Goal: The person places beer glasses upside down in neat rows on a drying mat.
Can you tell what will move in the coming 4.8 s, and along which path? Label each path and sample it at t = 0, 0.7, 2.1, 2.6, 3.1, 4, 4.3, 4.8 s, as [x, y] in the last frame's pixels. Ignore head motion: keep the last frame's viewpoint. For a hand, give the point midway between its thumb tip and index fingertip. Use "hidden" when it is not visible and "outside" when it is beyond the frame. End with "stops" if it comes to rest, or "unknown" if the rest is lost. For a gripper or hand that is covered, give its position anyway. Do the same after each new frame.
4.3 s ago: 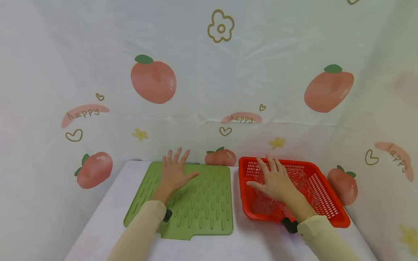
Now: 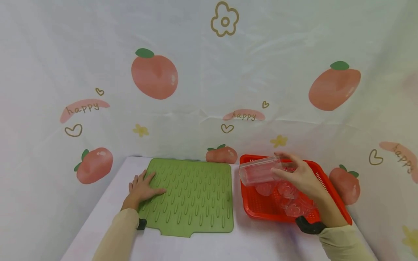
clear glass beer mug: [261, 172] [249, 165] [211, 170] [199, 170] [187, 171] [173, 172] [171, 174] [168, 174]
right hand: [273, 162] [262, 160] [224, 168] [210, 167] [199, 170] [182, 170] [180, 173] [176, 171]

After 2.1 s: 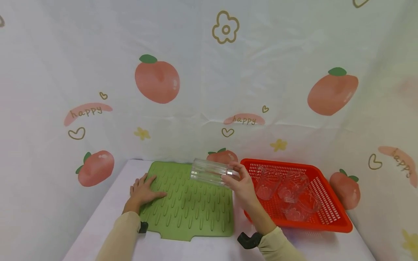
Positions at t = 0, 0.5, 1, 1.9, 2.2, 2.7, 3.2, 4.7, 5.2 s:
clear glass beer mug: [212, 173] [200, 173] [188, 174] [174, 175] [172, 177] [169, 176] [168, 176] [174, 173] [178, 170]
left hand: [157, 185] [158, 186] [159, 185] [147, 176] [146, 168] [154, 169] [157, 167] [151, 165] [147, 184]
right hand: [224, 171] [211, 170] [200, 172] [183, 173] [181, 175] [177, 174] [177, 177] [174, 179] [173, 177]

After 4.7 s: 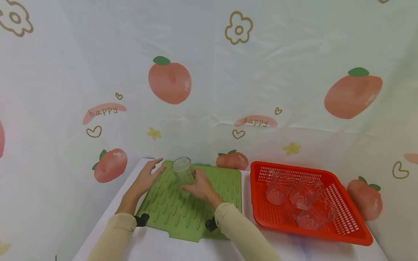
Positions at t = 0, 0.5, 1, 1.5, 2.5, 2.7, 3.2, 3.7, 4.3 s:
clear glass beer mug: [184, 173] [188, 170] [185, 168] [181, 167] [173, 169] stops
left hand: [162, 164] [158, 183] [157, 189] stops
right hand: [184, 179] [182, 177] [180, 177] [177, 173] [172, 173] [175, 172] [179, 174] [184, 172] [191, 170]

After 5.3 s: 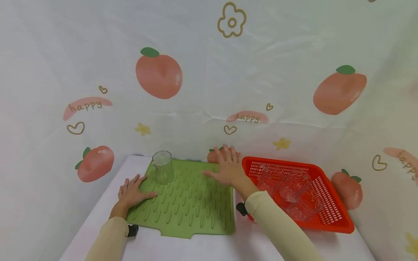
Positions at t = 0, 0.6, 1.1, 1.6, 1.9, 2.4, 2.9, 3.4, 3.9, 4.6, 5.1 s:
clear glass beer mug: [270, 182] [270, 182] [270, 182] [270, 182] [270, 182] [270, 182] [269, 178] [270, 168] [267, 164] [251, 160] [240, 161]

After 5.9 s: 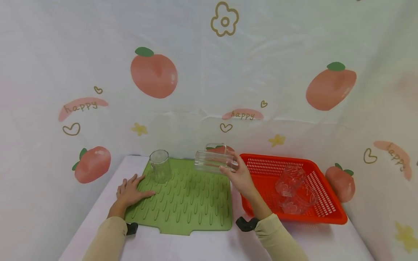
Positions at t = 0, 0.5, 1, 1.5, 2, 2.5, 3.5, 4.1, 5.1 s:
clear glass beer mug: [214, 161] [207, 162] [203, 164] [202, 164] [199, 167] [198, 168] stops
left hand: [145, 186] [135, 176] [146, 152] [185, 161] [185, 163] [185, 164] [187, 163] [164, 158] [144, 173]
right hand: [222, 160] [214, 162] [210, 162] [209, 163] [209, 164] [204, 168] [195, 173] [196, 168] [193, 169]

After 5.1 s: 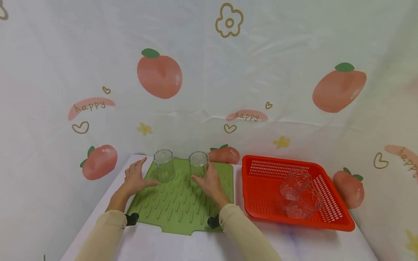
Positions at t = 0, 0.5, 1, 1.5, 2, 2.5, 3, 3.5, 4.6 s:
left hand: [149, 172] [148, 180] [148, 183] stops
right hand: [197, 169] [195, 172] [195, 172] [195, 172] [196, 173] [199, 167] [200, 166] [202, 166] [235, 158]

